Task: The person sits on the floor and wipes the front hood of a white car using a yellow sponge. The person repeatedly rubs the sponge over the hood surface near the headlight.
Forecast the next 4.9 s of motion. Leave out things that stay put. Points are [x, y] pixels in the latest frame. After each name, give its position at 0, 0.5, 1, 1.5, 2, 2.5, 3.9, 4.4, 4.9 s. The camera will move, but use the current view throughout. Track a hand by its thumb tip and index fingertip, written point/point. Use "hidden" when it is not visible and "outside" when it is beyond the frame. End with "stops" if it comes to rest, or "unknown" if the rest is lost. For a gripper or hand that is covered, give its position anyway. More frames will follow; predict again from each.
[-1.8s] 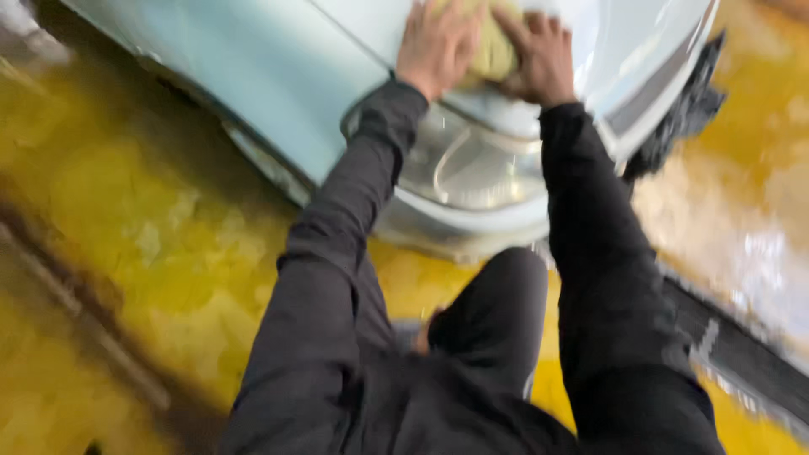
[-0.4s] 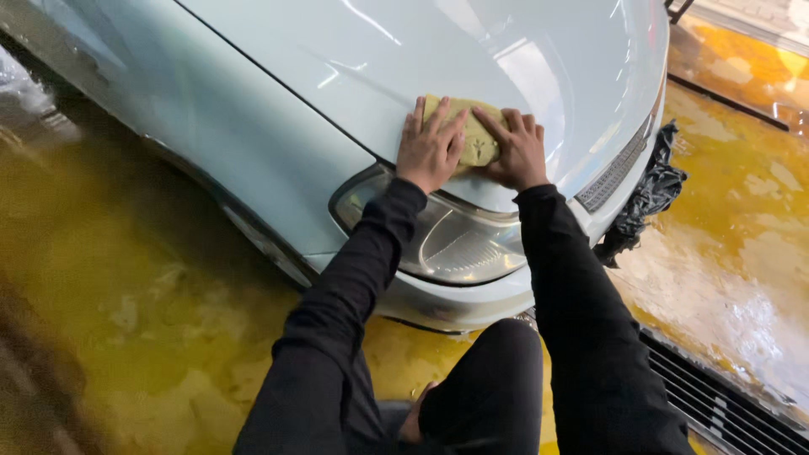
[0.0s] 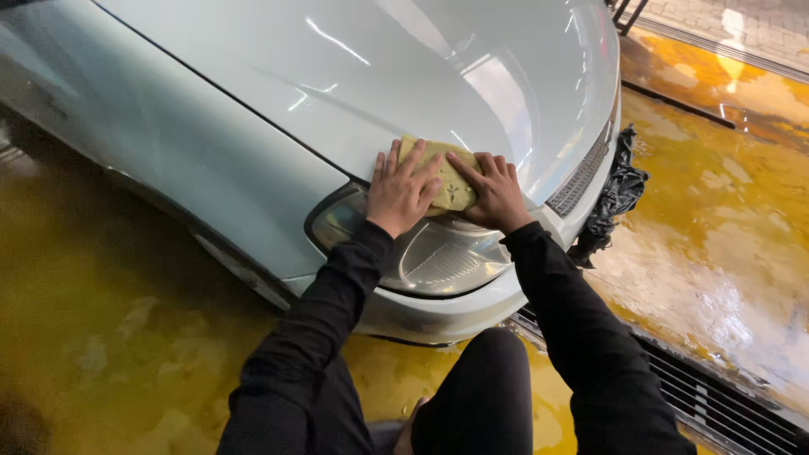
yellow sponge: [445, 174] [446, 190] [446, 178] [448, 181] [436, 146] [442, 171] [455, 160] [457, 148] [461, 149]
left hand: [443, 186]/[445, 159] [439, 202]/[441, 175] [439, 189]/[442, 165] [440, 186]/[444, 163] [435, 151]/[436, 124] [440, 172]/[444, 146] [464, 164]/[461, 135] [466, 154]/[467, 123] [475, 151]/[478, 114]
right hand: [445, 221]/[445, 158] [446, 236]/[447, 174] [444, 229]/[449, 168] [451, 226]/[453, 167] [441, 181]/[442, 127] [437, 217]/[448, 150] [463, 206]/[456, 142] [466, 202]/[461, 131] [467, 202]/[462, 134]

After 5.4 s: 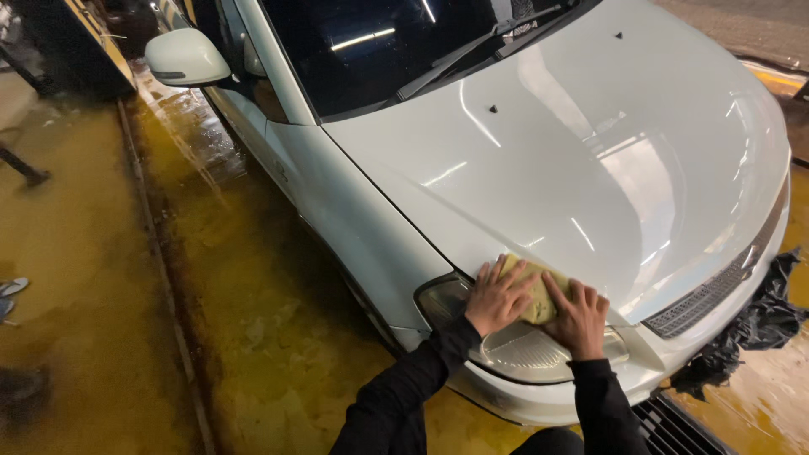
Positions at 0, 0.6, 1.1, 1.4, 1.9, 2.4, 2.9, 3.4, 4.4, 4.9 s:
yellow sponge: [536, 291] [535, 294] [535, 310] [534, 283] [534, 286] [539, 275] [539, 309] [535, 291] [531, 298] [533, 286]
left hand: [540, 301]/[548, 275] [537, 300]/[548, 273] [537, 317]/[545, 296] [534, 283]/[546, 261] [536, 291]/[542, 271] [543, 285]/[544, 258] [543, 319]/[546, 290] [540, 296]/[544, 273] [533, 322]/[533, 289] [535, 294]/[538, 269]
right hand: [534, 326]/[541, 275] [533, 330]/[541, 277] [537, 341]/[540, 290] [535, 318]/[540, 267] [529, 319]/[539, 269] [524, 303]/[542, 254] [531, 336]/[545, 288] [534, 320]/[539, 273] [526, 331]/[538, 282] [535, 322]/[539, 266]

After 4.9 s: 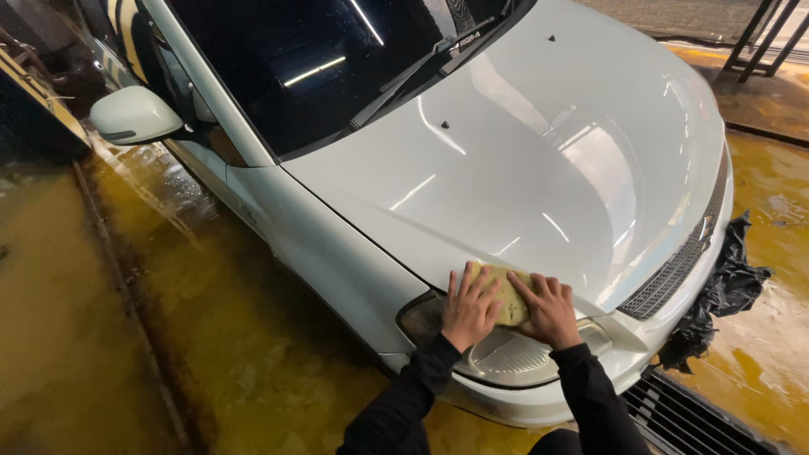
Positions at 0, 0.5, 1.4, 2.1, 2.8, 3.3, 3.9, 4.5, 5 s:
yellow sponge: [504, 294] [507, 298] [503, 292] [505, 293] [501, 300] [499, 305] [502, 303] [505, 307] [501, 313]
left hand: [506, 303]/[506, 278] [501, 299]/[507, 275] [500, 298]/[508, 272] [499, 297]/[509, 273] [497, 303]/[506, 279] [496, 306]/[506, 282] [497, 307]/[505, 284] [495, 307]/[503, 284] [494, 314]/[500, 292]
right hand: [513, 329]/[508, 274] [522, 322]/[511, 272] [511, 325]/[512, 279] [509, 327]/[504, 278] [503, 334]/[497, 282] [501, 338]/[498, 287] [499, 339]/[505, 286] [495, 339]/[497, 285] [500, 346]/[499, 291]

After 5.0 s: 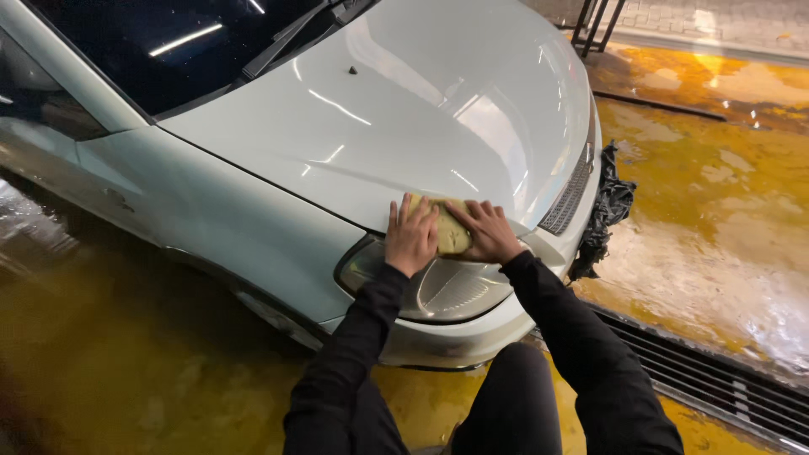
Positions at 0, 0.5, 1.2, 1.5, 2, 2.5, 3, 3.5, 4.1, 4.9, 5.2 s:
yellow sponge: [446, 225] [434, 203] [429, 203] [424, 189] [425, 194] [428, 193] [424, 195] stops
left hand: [440, 225]/[442, 204] [423, 204]/[422, 187] [422, 203]/[418, 179] [417, 193]/[414, 171] [417, 197]/[416, 176] stops
right hand: [450, 261]/[440, 203] [434, 240]/[429, 193] [435, 234]/[426, 187] [425, 221]/[420, 177] [428, 226]/[426, 181] [431, 226]/[428, 182] [428, 229]/[427, 180] [427, 227]/[428, 181] [427, 227]/[426, 182] [424, 229]/[425, 183] [418, 226]/[424, 184]

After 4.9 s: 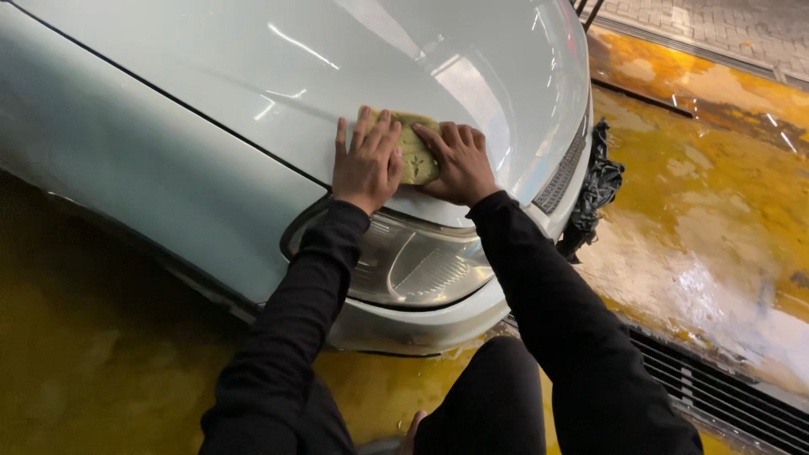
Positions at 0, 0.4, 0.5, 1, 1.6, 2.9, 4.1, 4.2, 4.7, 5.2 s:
left hand: [404, 154]/[403, 123] [405, 154]/[406, 125] [406, 153]/[407, 123] [404, 159]/[410, 130] [412, 157]/[413, 125] [394, 152]/[396, 130] stops

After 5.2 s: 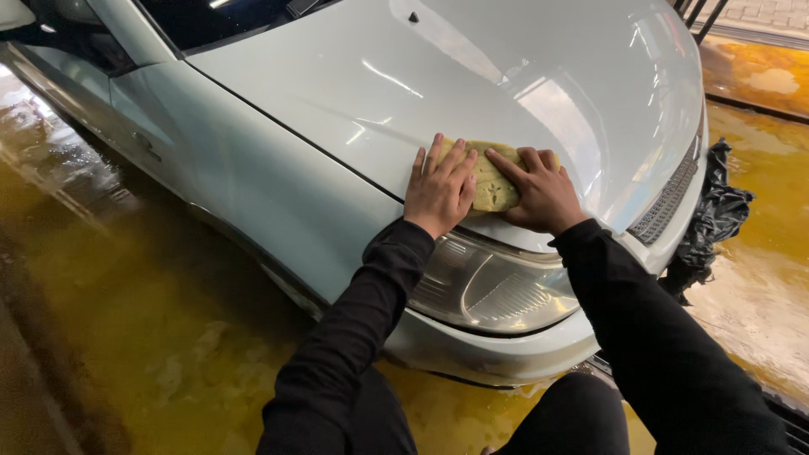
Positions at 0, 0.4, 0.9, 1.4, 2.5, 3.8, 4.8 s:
right hand: [493, 219]/[492, 159] [497, 220]/[493, 159] [492, 204]/[488, 144] [495, 224]/[493, 156] [498, 223]/[491, 163] [478, 225]/[477, 156] [488, 224]/[482, 165]

